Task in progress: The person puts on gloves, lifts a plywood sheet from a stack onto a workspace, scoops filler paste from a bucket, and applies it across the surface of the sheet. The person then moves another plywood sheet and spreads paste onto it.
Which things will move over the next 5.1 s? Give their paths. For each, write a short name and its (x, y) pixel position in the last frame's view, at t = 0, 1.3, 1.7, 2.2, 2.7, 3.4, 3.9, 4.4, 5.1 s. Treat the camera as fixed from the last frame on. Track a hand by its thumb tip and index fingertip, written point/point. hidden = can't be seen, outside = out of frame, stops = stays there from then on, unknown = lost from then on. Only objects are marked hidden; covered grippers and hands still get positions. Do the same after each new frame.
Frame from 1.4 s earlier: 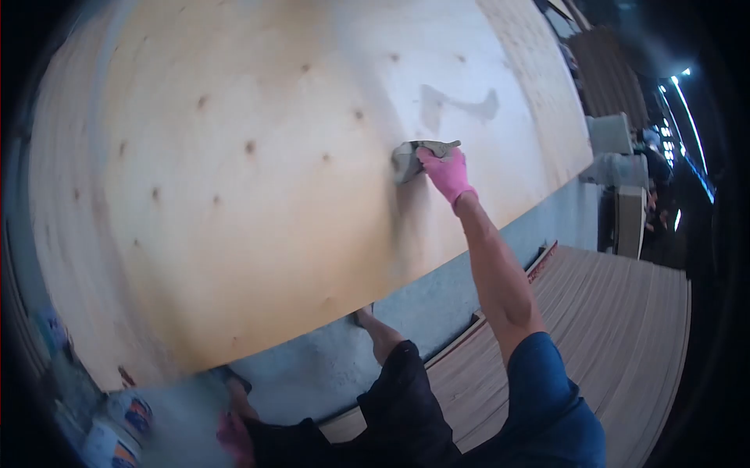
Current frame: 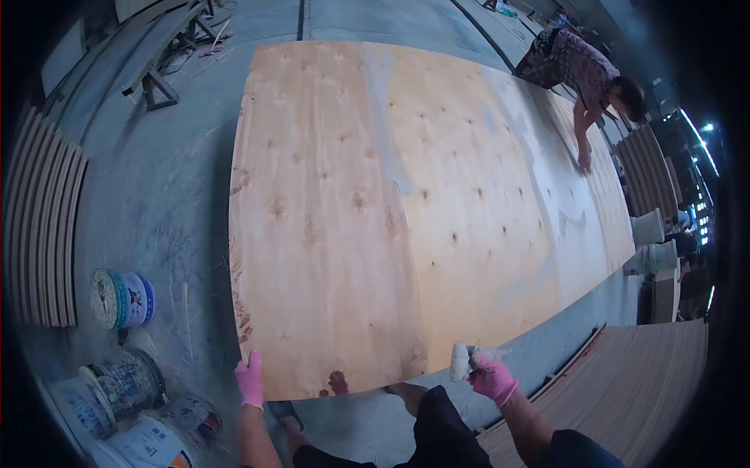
paste-covered putty scraper: (466, 360) (402, 214) (429, 295) (415, 382) (302, 409) outside hidden hidden hidden
left hand: (257, 354)/(254, 364) (310, 279)/(257, 255) (275, 407)/(258, 383) (272, 462)/(262, 441) outside/(220, 451) unknown
right hand: (472, 364)/(465, 357) (411, 220)/(408, 210) (436, 307)/(429, 292) (423, 392)/(420, 378) (307, 417)/(305, 403) unknown

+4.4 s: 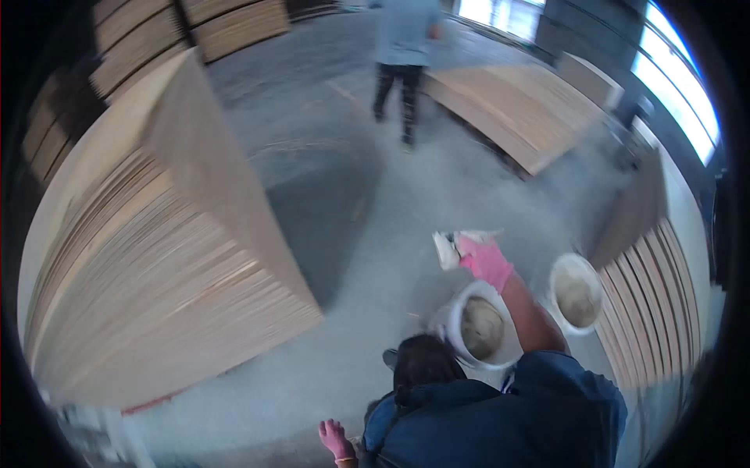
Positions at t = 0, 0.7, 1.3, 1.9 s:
plywood sheet with a dark red patch: (84, 164) (84, 164) (61, 148) (27, 266)
left hand: (330, 423)/(322, 418) (213, 338)/(191, 329) (93, 223)/(69, 233) (88, 272)/(93, 255)
right hand: (461, 259)/(459, 247) (405, 253)/(410, 243) (142, 133)/(131, 134) (73, 252)/(56, 243)

